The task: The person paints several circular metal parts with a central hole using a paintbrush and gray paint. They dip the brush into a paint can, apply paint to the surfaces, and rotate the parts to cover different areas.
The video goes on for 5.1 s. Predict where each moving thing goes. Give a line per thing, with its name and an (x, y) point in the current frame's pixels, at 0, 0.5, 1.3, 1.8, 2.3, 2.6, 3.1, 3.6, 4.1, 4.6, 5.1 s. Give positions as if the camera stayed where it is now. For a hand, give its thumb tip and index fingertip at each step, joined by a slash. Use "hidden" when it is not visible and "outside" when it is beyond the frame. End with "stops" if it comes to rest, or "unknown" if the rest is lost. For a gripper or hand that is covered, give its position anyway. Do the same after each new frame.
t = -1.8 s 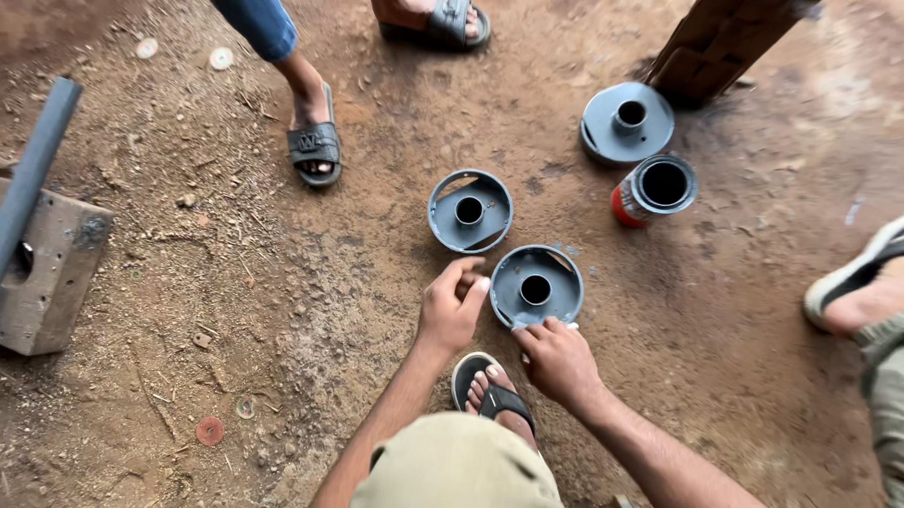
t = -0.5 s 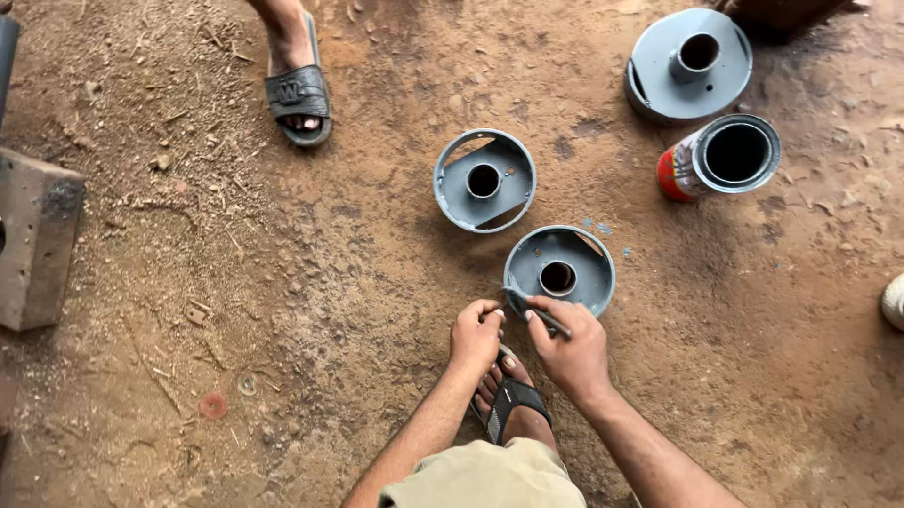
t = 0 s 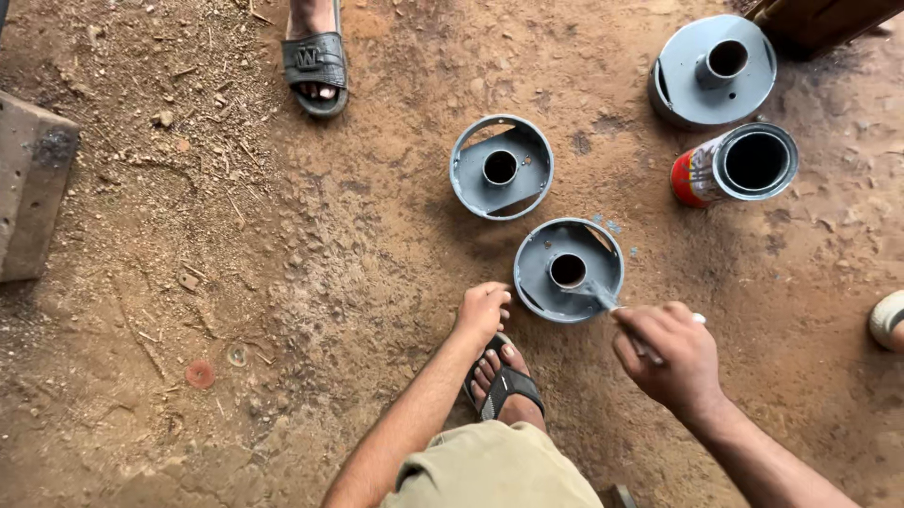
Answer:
gray circular metal part with central tube: (568, 270) (587, 256) (604, 248) (576, 285) (573, 264) (578, 268) (584, 266) (597, 258) (586, 256) stops
paintbrush with dark handle: (613, 309) (703, 281) (787, 282) (817, 203) (819, 178) (768, 189) (860, 201) (859, 210) (669, 296) (573, 297) (604, 316)
left hand: (506, 294)/(511, 287) (525, 267)/(536, 271) (580, 245)/(552, 241) (591, 338)/(581, 341) (575, 295)/(559, 268) (572, 290)/(566, 246) (581, 284)/(566, 259) (615, 263)/(575, 246) (583, 426)/(580, 402) (584, 415)/(581, 385) (590, 416)/(586, 395)
right hand: (619, 330)/(617, 313) (702, 281)/(706, 268) (793, 284)/(792, 272) (811, 209)/(814, 197) (820, 171)/(815, 162) (759, 193)/(759, 182) (871, 193)/(868, 183) (882, 207)/(885, 201) (676, 295)/(676, 285) (566, 306)/(569, 294) (597, 315)/(601, 305)

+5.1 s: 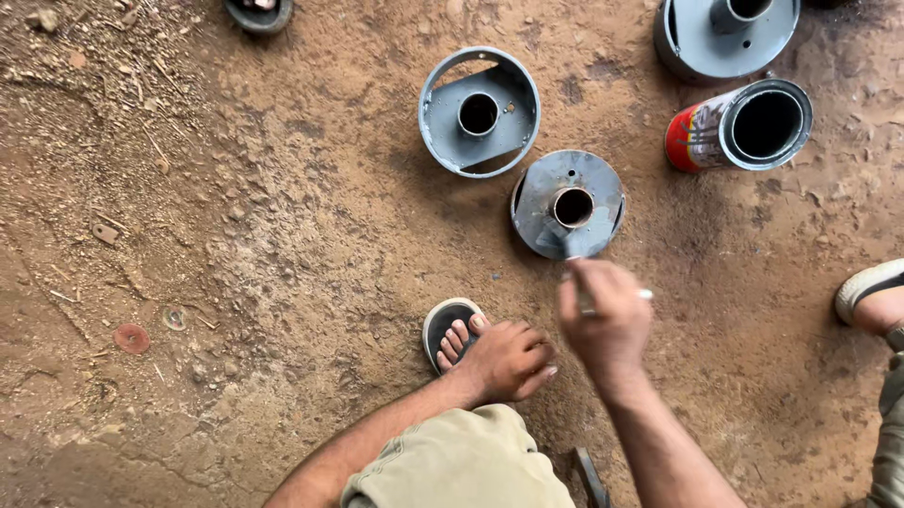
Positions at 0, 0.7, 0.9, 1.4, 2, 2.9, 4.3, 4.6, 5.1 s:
paintbrush with dark handle: (578, 274) (550, 263) (588, 295) (580, 291) (566, 276) (633, 264) (641, 238) (631, 229) (622, 187)
left hand: (552, 372)/(550, 352) (543, 356)/(543, 336) (541, 354)/(541, 334) (539, 347)/(538, 329) (535, 344)/(537, 324) (532, 341)/(531, 328) (533, 347)/(532, 334) (532, 353)/(536, 335) (528, 353)/(530, 338)
right hand: (570, 273)/(575, 262) (557, 292)/(548, 271) (587, 313)/(580, 294) (581, 305)/(571, 282) (574, 275)/(578, 258) (638, 264)/(644, 248) (640, 240)/(650, 224) (629, 233)/(635, 215) (617, 192)/(617, 172)

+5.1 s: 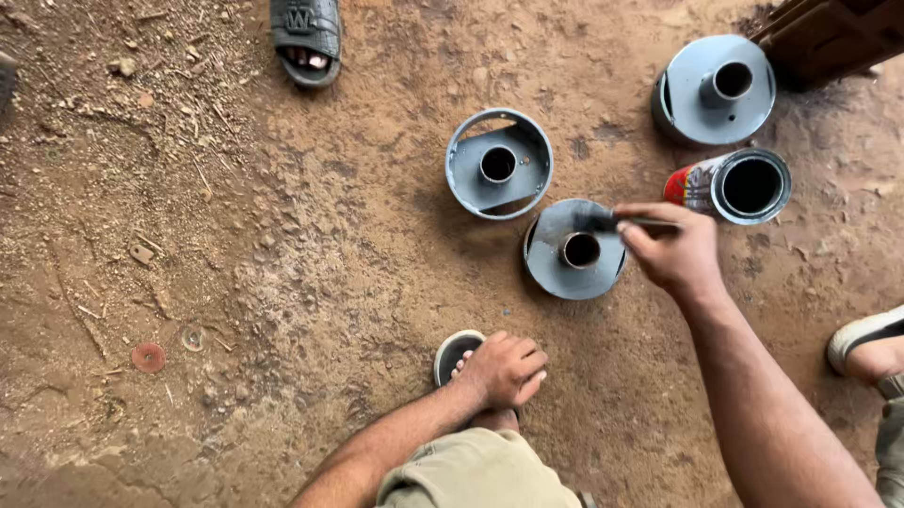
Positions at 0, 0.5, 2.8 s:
paintbrush with dark handle: (627, 223) (604, 177) hidden
left hand: (539, 379)/(541, 363) (538, 376)/(539, 362) (515, 376)/(518, 360)
right hand: (623, 228)/(622, 209) (599, 189)/(588, 175) unknown

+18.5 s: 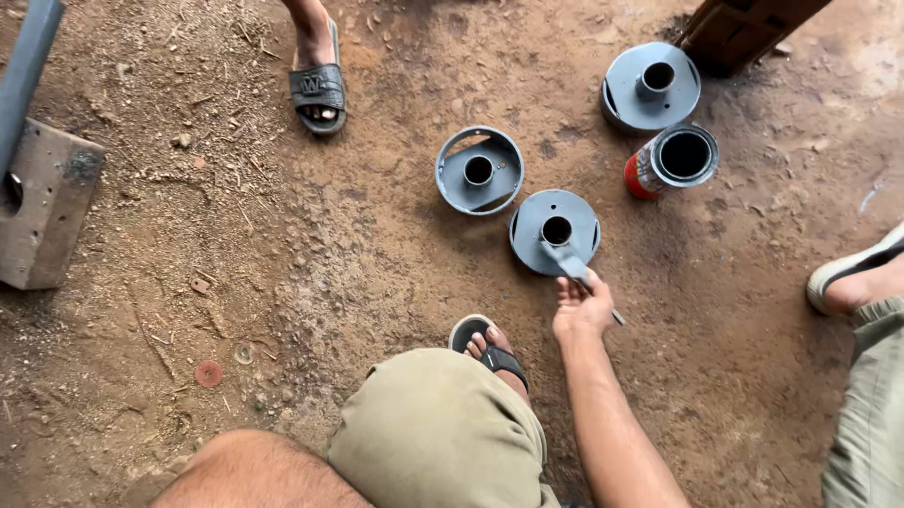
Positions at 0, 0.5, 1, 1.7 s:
paintbrush with dark handle: (581, 277) (561, 193) (538, 175) (570, 281)
right hand: (600, 278)/(592, 273) (559, 197)/(556, 187) (538, 186)/(540, 182) (565, 294)/(567, 275)

